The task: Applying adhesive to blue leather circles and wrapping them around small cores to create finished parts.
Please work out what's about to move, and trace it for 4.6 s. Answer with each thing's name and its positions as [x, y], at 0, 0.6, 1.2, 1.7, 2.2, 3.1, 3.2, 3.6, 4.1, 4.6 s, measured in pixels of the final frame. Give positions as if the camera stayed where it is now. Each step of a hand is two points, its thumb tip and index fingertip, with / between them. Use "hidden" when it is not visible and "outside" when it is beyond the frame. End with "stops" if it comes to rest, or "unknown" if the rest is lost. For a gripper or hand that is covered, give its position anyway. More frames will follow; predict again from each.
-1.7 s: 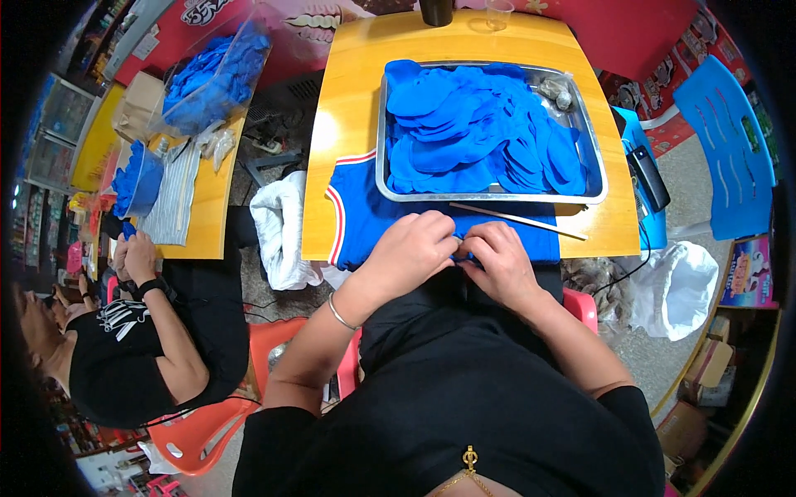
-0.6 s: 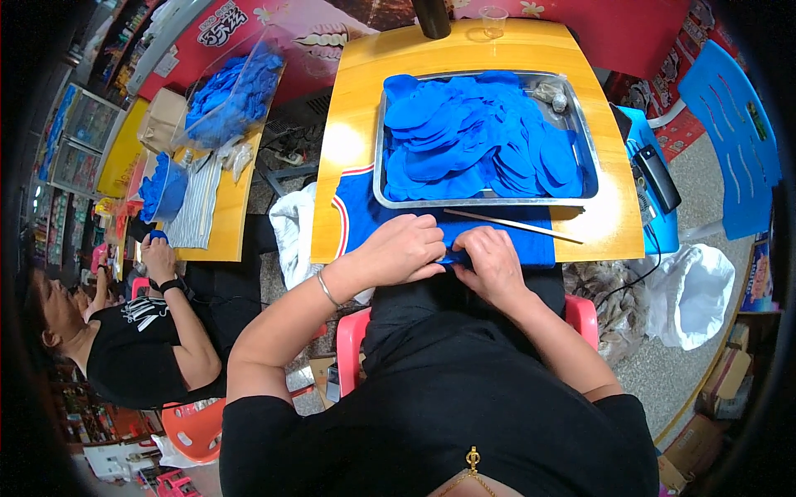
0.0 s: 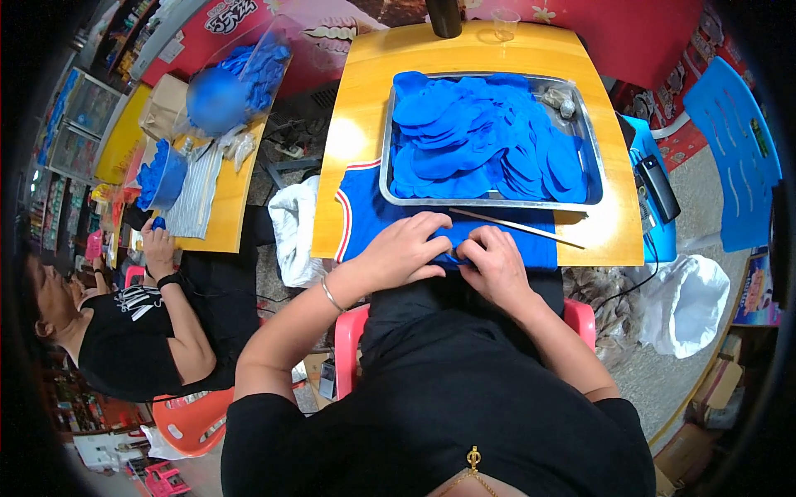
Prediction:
blue fabric piece: [451, 257] [448, 258] [468, 226] [559, 224] [628, 286] [438, 209] [435, 209] [431, 218] [642, 256] [556, 280]
left hand: [446, 270]/[446, 245] [450, 264]/[456, 244] [454, 230]/[442, 210] [400, 185]/[473, 172] [403, 184]/[480, 173] [436, 210]/[433, 174] [431, 206]/[430, 174] [416, 200]/[428, 182] [405, 195]/[458, 174] [400, 196]/[470, 180]
right hand: [470, 263]/[466, 251] [467, 281]/[475, 261] [471, 238]/[489, 207] [501, 224]/[502, 194] [480, 232]/[478, 185] [438, 253]/[455, 188] [440, 256]/[450, 200] [448, 241]/[455, 209] [510, 201]/[514, 202] [468, 241]/[485, 224]

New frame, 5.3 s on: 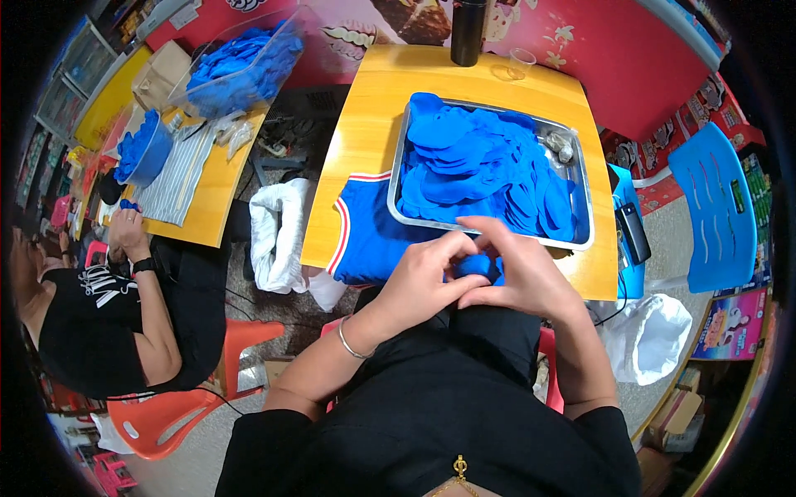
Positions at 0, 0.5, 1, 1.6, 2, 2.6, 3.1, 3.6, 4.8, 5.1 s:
blue fabric piece: [476, 267] [552, 305] [482, 255] [437, 267] [420, 264] [430, 253] [431, 248] [429, 244] [439, 247] [440, 245]
thin wooden stick: [500, 257] [500, 257] [502, 255] [504, 254] [515, 263] [478, 265] [471, 262] [466, 259] [468, 272] [467, 260]
left hand: [482, 274]/[474, 250] [423, 211]/[483, 208] [452, 243]/[466, 208] [420, 234]/[450, 237] [399, 229]/[431, 223] [409, 222]/[437, 210] [406, 218]/[432, 195] [423, 224]/[426, 193] [425, 228]/[430, 192] [431, 231]/[438, 196]
right hand: [471, 297]/[473, 219] [503, 273]/[499, 248] [498, 228]/[499, 224] [524, 268]/[527, 254] [542, 275]/[537, 265] [511, 280]/[505, 266] [499, 274]/[494, 262] [493, 271]/[486, 257] [480, 281]/[475, 266] [476, 272]/[472, 255]

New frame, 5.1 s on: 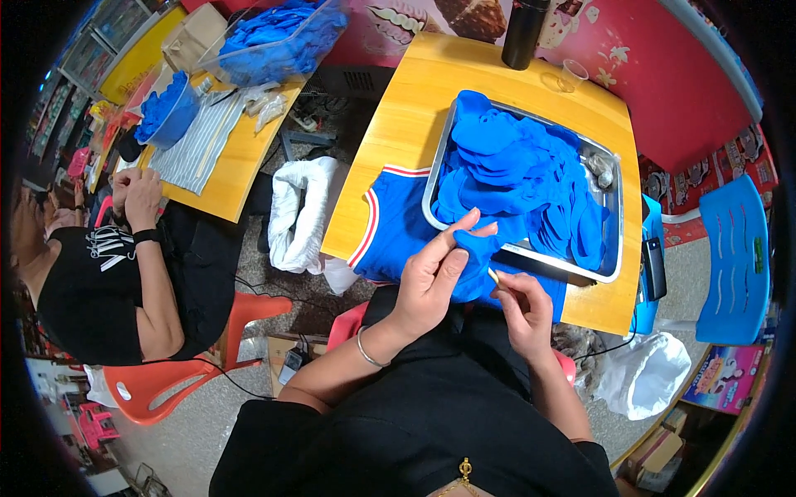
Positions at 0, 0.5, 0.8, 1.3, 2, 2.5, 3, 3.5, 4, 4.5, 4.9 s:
blue fabric piece: [474, 262] [459, 250] [457, 251] [475, 264] [459, 265] [450, 256] [445, 256] [446, 257] [440, 252] stops
thin wooden stick: [495, 277] [494, 275] [493, 271] [556, 281] [520, 277] [486, 277] [470, 283] [475, 279] [466, 284] stops
left hand: [468, 248]/[480, 210] [455, 235]/[458, 201] [451, 233]/[455, 204] [467, 239]/[476, 228] [435, 229]/[465, 218] [411, 221]/[446, 204] [416, 217]/[440, 207] [419, 215]/[443, 207] [420, 219]/[433, 219] stops
right hand: [501, 291]/[501, 273] [511, 295]/[508, 278] [518, 293]/[512, 274] [533, 280]/[523, 259] [518, 273]/[504, 258] [504, 293]/[499, 274] [481, 297]/[475, 275] [490, 299]/[485, 275] [477, 300]/[469, 280] stops

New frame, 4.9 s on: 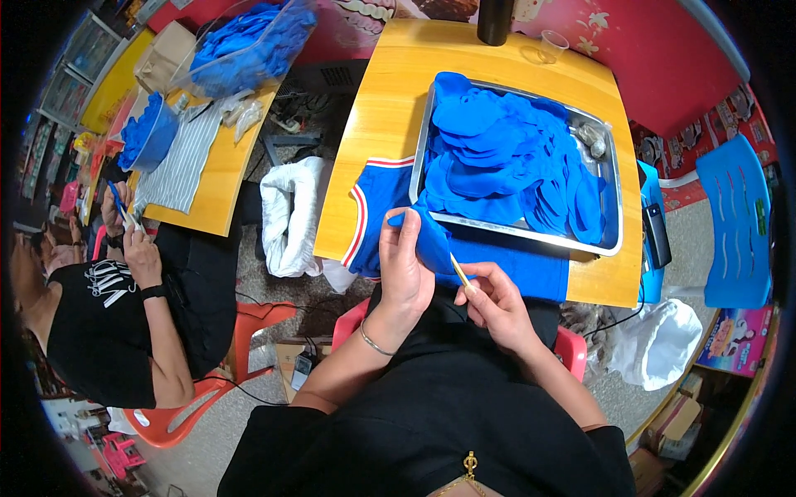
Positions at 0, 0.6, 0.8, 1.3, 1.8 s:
left hand: [410, 211]/[415, 210] [419, 215]/[418, 198] [421, 214]/[424, 196] [420, 215]/[423, 217] [416, 212]/[427, 198]

